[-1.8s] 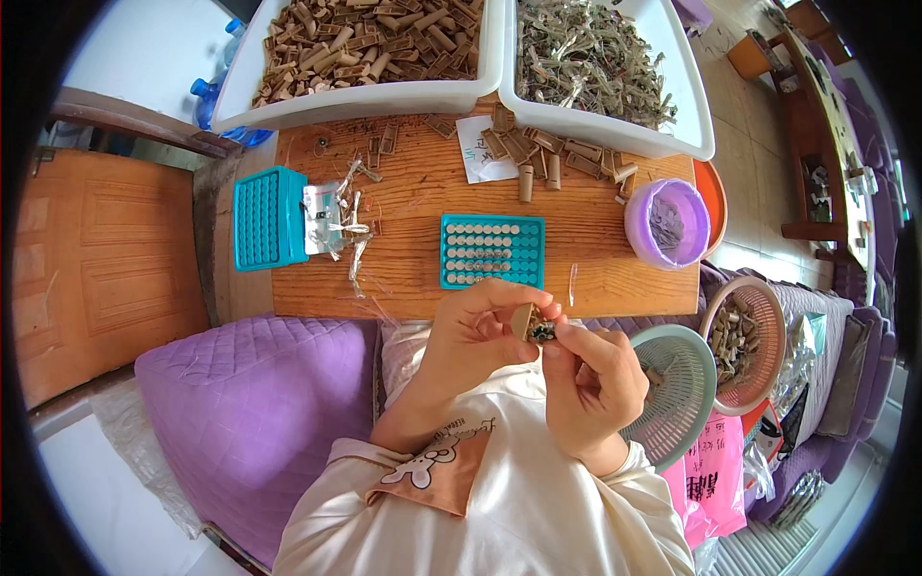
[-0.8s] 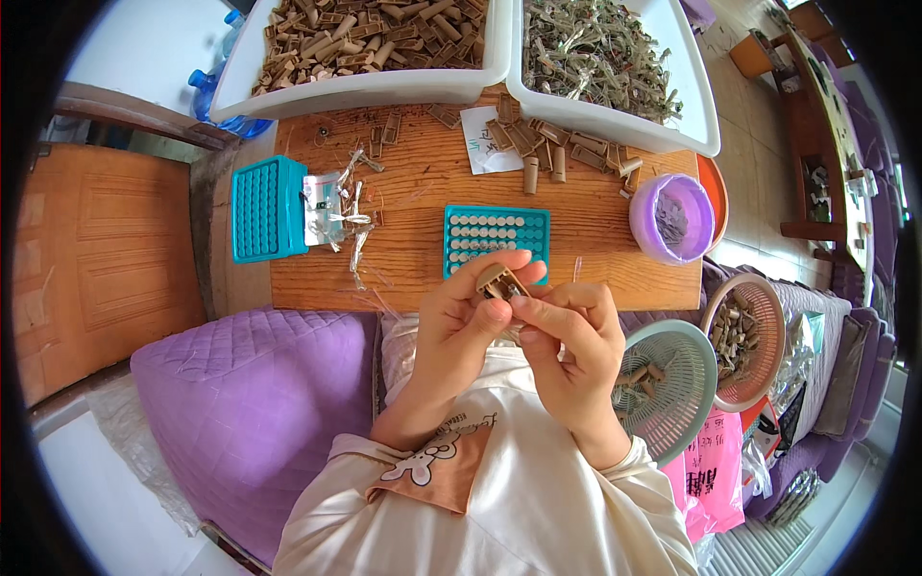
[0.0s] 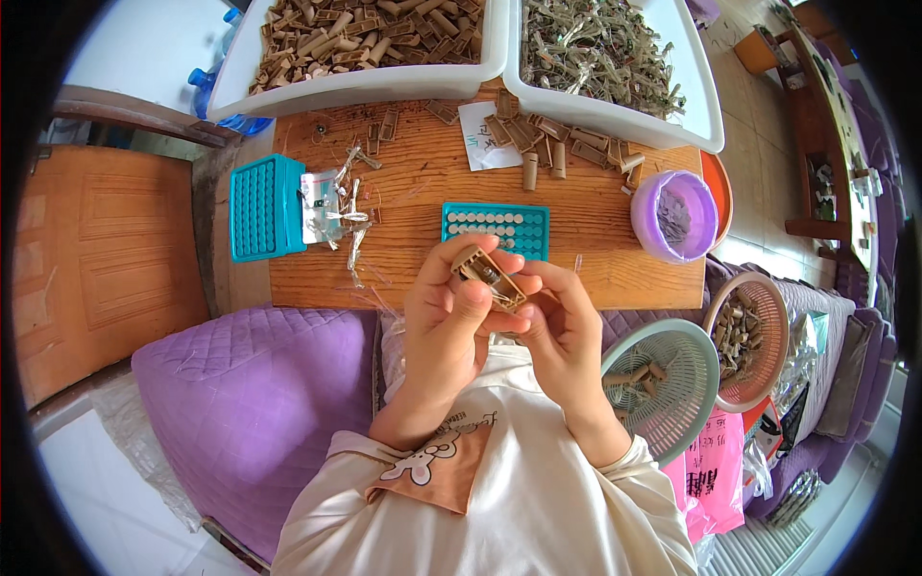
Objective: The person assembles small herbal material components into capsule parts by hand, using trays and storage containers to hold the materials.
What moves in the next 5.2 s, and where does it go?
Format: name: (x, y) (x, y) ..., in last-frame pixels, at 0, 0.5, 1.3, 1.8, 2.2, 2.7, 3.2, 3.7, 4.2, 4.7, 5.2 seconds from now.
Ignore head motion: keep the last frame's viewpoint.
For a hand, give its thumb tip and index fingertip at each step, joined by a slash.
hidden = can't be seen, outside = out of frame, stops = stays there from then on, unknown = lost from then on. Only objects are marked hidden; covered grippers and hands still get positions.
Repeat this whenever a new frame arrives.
brown plastic half-shell housing: (488, 279) (507, 270) (451, 258) (475, 272) (466, 281) (480, 291) (468, 294) (475, 300) (494, 320) (512, 332) (503, 316)
small circuit board with silver wire bundle: (491, 278) (508, 272) (453, 259) (461, 272) (467, 282) (482, 289) (470, 285) (476, 295) (488, 297) (499, 298) (510, 300)
left hand: (477, 289)/(490, 241) (507, 284)/(510, 247) (445, 252)/(448, 223) (473, 270)/(478, 243) (464, 272)/(475, 254) (481, 291)/(488, 265) (469, 288)/(480, 272) (478, 299)/(487, 276) (500, 315)/(510, 288) (520, 341)/(526, 324) (502, 325)/(519, 310)
right hand: (514, 306)/(521, 272) (524, 293)/(543, 234) (525, 221)/(525, 208) (493, 271)/(493, 256) (518, 257)/(527, 237) (515, 274)/(518, 264) (515, 254)/(521, 232) (525, 261)/(527, 253) (509, 307)/(510, 297) (523, 339)/(504, 304) (542, 148)/(552, 133)

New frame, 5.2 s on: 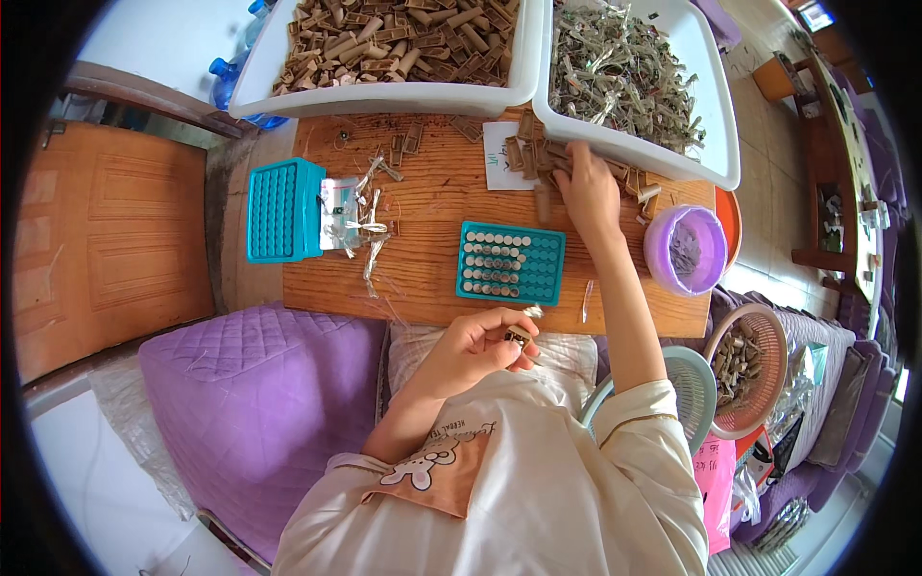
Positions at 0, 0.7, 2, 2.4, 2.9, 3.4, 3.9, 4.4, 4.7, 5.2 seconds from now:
brown plastic half-shell housing: (516, 337) (505, 315) (491, 293) (511, 301) (512, 323) (504, 305) (477, 292) (491, 301) (492, 306) (515, 318)
small circuit board with silver wire bundle: (524, 323) (505, 308) hidden (481, 257) (489, 253) (537, 277) (537, 302) (543, 309) (542, 319) hidden
brown plastic half-shell cover: hidden (601, 187) (511, 293) (537, 303) (518, 321) (509, 305) (481, 292) (494, 301) (495, 306) (518, 319)
small clear plastic tab: hidden hidden hidden hidden hidden hidden hidden (691, 229) (703, 238) (579, 296)
left hand: (515, 346)/(532, 332) (507, 307)/(515, 284) (496, 310)/(491, 269) (518, 319)/(514, 279) (526, 336)/(520, 287) (482, 297)/(523, 287) (441, 272)/(495, 274) (465, 275)/(515, 282) (469, 282)/(515, 285) (488, 299)/(527, 289)
right hand: (563, 172)/(574, 158) (599, 196)/(614, 186) (516, 304)/(520, 286) (539, 313)/(546, 294) (523, 330)/(534, 304) (503, 340)/(518, 316) (681, 229)/(684, 222) (703, 235)/(700, 224) (711, 246)/(709, 231) (600, 299)/(605, 288)

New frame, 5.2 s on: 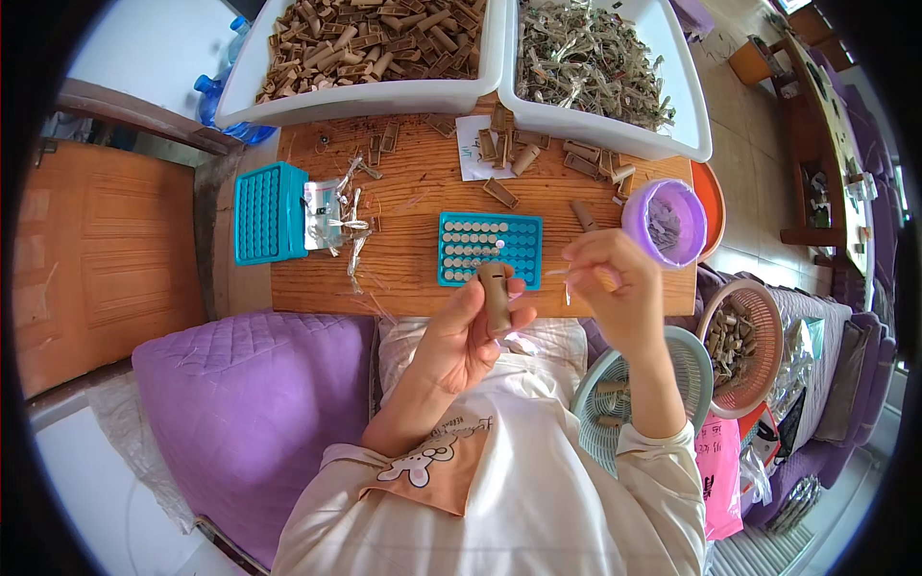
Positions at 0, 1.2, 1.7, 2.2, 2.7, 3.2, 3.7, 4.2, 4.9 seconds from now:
brown plastic half-shell housing: (494, 298) (515, 321) (625, 328) hidden hidden hidden hidden hidden hidden
brown plastic half-shell cover: (497, 298) (518, 321) (628, 328) hidden hidden hidden hidden hidden hidden
small clear plastic tab: (556, 271) (526, 299) hidden hidden hidden hidden hidden hidden hidden
brown plastic half-shell housing: (441, 125) (441, 125) (441, 125) (447, 144) (453, 164) (432, 234) (420, 249) (432, 255) (508, 278)
small circuit board with silver wire bundle: hidden hidden hidden hidden (562, 72) (658, 13) (689, 38) (695, 59) (577, 248)
left hand: (465, 280)/(505, 269) (509, 304)/(528, 296) (528, 266)/(534, 239) (435, 131)/(442, 119) (459, 183)/(448, 160) (447, 252)/(440, 221) (446, 250)/(438, 225) (455, 255)/(451, 239) (535, 294)/(537, 252)
right hand: (577, 273)/(581, 261) (540, 311)/(544, 303) (634, 345)/(637, 316) (645, 380)/(638, 362) (564, 80)/(563, 64) outside (701, 32)/(692, 23) (728, 50)/(722, 38) (581, 267)/(576, 229)

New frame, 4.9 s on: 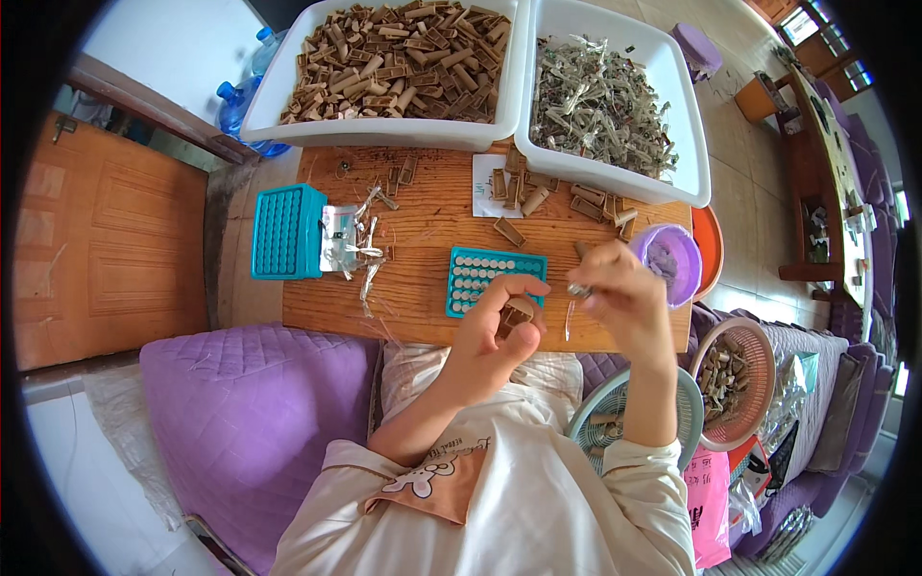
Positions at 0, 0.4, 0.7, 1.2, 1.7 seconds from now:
brown plastic half-shell housing: (516, 315) (496, 346) (491, 345) (510, 328) (517, 333)
small circuit board with silver wire bundle: (579, 291) (561, 348) (533, 349) stops
left hand: (539, 331)/(542, 293) (533, 358)/(526, 335) (528, 360)/(521, 330) (496, 342)/(517, 302) (519, 363)/(518, 309)
right hand: (581, 307)/(579, 274) (541, 350)/(559, 326) (531, 355)/(545, 332) (518, 358)/(542, 337) (528, 355)/(550, 347)

